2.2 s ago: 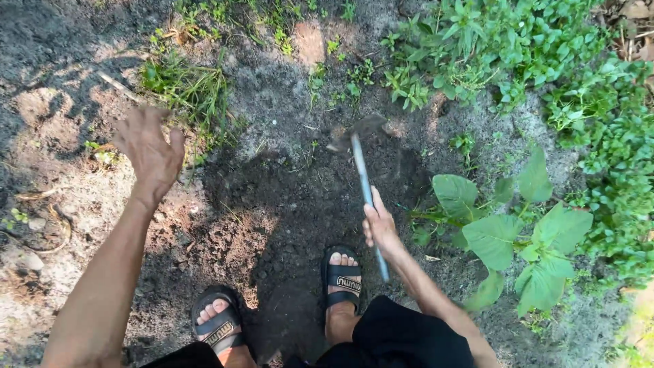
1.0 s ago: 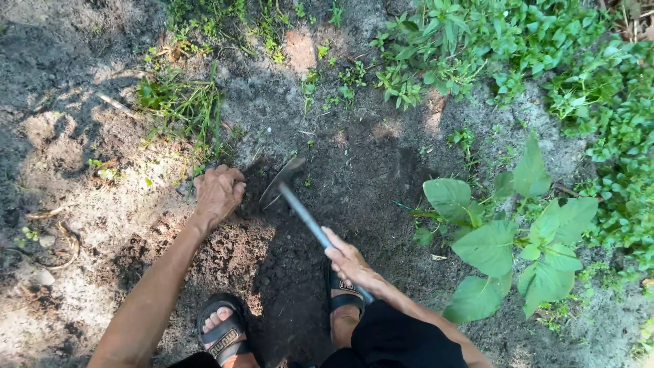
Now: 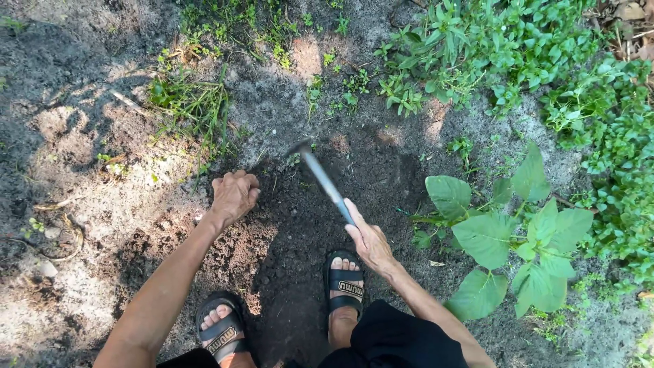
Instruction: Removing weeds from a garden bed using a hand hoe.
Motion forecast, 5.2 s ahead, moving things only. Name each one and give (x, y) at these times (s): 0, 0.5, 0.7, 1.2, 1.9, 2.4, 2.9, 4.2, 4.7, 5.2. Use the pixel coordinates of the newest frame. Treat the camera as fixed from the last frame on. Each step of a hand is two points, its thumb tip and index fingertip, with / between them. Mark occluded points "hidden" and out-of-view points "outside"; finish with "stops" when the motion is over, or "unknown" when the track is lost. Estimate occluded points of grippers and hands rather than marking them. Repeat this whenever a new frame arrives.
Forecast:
hand hoe with grey metal handle: (329, 189) (343, 207) (346, 215) (367, 203) (341, 207) (364, 182) (338, 199) (356, 187) (320, 210) (338, 210)
left hand: (256, 193)/(258, 192) (253, 193)/(255, 191) (256, 194)/(258, 194) (261, 197)/(264, 197) (263, 196)/(267, 196) (271, 189)/(270, 186) (261, 170)/(261, 166) (252, 170)/(253, 166) (216, 152)/(219, 156) (239, 164)/(238, 157)
right hand: (348, 227)/(346, 202) (364, 244)/(360, 223) (367, 253)/(365, 231) (376, 247)/(381, 227) (358, 246)/(358, 226) (368, 201)/(373, 185) (336, 227)/(344, 211) (352, 201)/(359, 191) (323, 224)/(325, 212) (332, 231)/(340, 217)

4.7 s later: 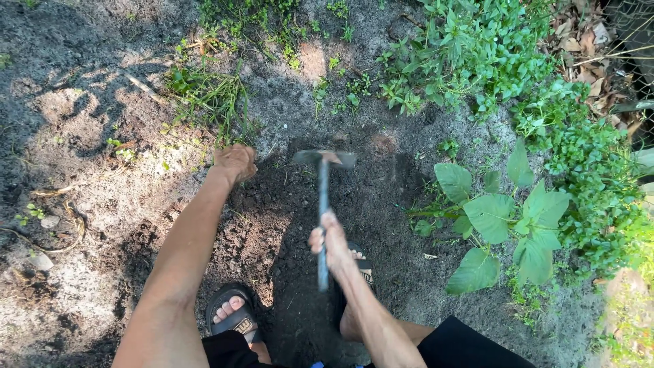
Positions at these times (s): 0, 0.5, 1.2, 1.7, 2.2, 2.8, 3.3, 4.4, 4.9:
hand hoe with grey metal handle: (324, 202) (341, 202) (326, 221) (316, 258) (315, 205) (331, 221) (343, 210) (388, 187) (383, 175)
left hand: (220, 152)/(224, 154) (238, 166)/(236, 161) (246, 162)/(243, 159) (244, 136)/(243, 140) (248, 129)/(248, 124) (249, 127)/(251, 126) (260, 133)/(257, 129) (260, 126)/(255, 115) (246, 138)/(248, 128)
right hand: (328, 214)/(328, 206) (337, 220)/(342, 209) (329, 237)/(333, 227) (327, 269)/(309, 268) (322, 209)/(309, 212) (331, 225)/(318, 227) (340, 216)/(329, 219) (383, 197)/(382, 198) (403, 185)/(410, 178)

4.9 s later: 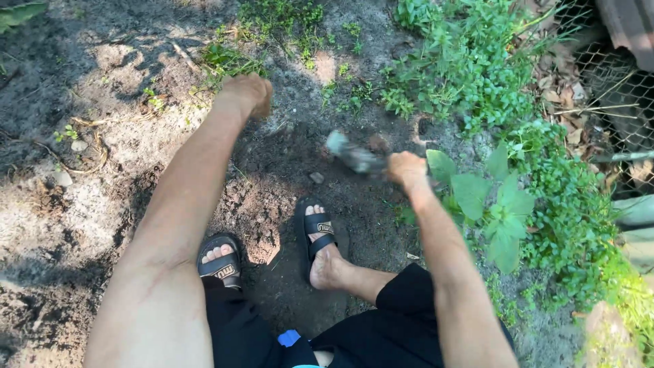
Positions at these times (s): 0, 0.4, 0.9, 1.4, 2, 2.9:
hand hoe with grey metal handle: (370, 163) (439, 137) (341, 152) (413, 142) (401, 157) (303, 128)
left hand: (259, 104)/(262, 100) (264, 91)/(262, 100) (253, 117)/(248, 113) (236, 128)/(232, 124) (240, 128)/(235, 125) (210, 115)/(214, 113)
right hand: (387, 171)/(393, 168) (462, 160)/(463, 158) (366, 173)/(368, 164) (432, 165)/(429, 154) (421, 171)/(416, 165) (331, 157)/(327, 158)

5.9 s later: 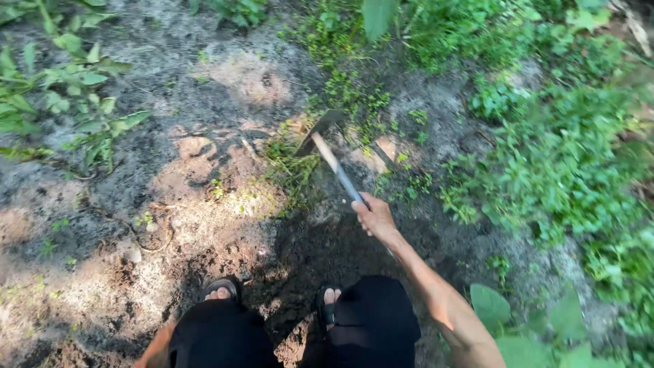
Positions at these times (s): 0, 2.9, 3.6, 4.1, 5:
hand hoe with grey metal handle: (340, 175) (379, 215) (380, 228) (358, 219) (359, 220)
right hand: (355, 205)/(355, 198) (383, 249)/(388, 235) (388, 265)/(389, 244) (372, 260)/(371, 236) (379, 257)/(374, 233)

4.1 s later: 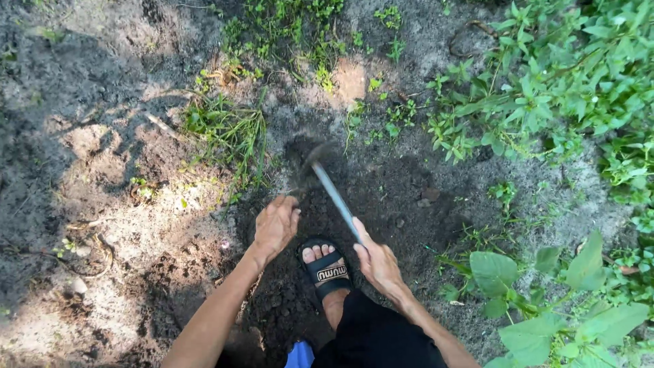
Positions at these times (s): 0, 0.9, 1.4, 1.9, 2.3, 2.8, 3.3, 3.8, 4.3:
hand hoe with grey metal handle: (336, 198) (336, 207) (353, 195) (397, 158) (391, 194) (406, 181) (413, 197) (396, 205) (343, 145)
left hand: (297, 213)/(296, 209) (299, 244)/(298, 240) (301, 245)/(300, 242) (315, 249)/(317, 245) (317, 249)/(317, 245) (318, 250)/(319, 246) (317, 252)/(321, 248) (320, 249)/(322, 242) (265, 131)/(275, 112)
right hand: (358, 248)/(355, 218) (365, 253)/(357, 224) (374, 246)/(372, 217) (404, 217)/(407, 197) (405, 237)/(405, 212) (424, 215)/(414, 188) (424, 242)/(424, 210) (411, 241)/(408, 221) (357, 201)/(363, 172)

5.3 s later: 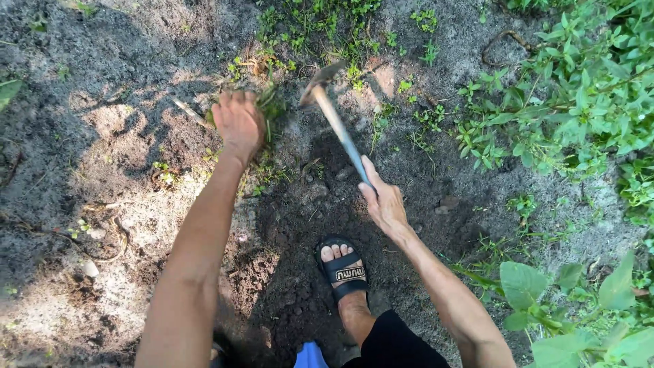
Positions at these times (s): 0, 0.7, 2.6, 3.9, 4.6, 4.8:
hand hoe with grey metal handle: (342, 135) (333, 156) (315, 195) (298, 189) (326, 196) (318, 212)
bunch of pulled green weeds: (257, 112) (217, 129) (242, 225) (247, 224) (250, 230) (243, 245)
left hand: (250, 113)/(249, 106) (214, 146)/(218, 147) (247, 229)/(245, 208) (258, 224)/(244, 197) (241, 233)/(250, 228) (237, 252)/(245, 251)
right hand: (363, 187)/(365, 160) (353, 206)/(356, 175) (338, 242)/(334, 213) (320, 233)/(317, 205) (341, 251)/(342, 222) (341, 261)/(339, 233)

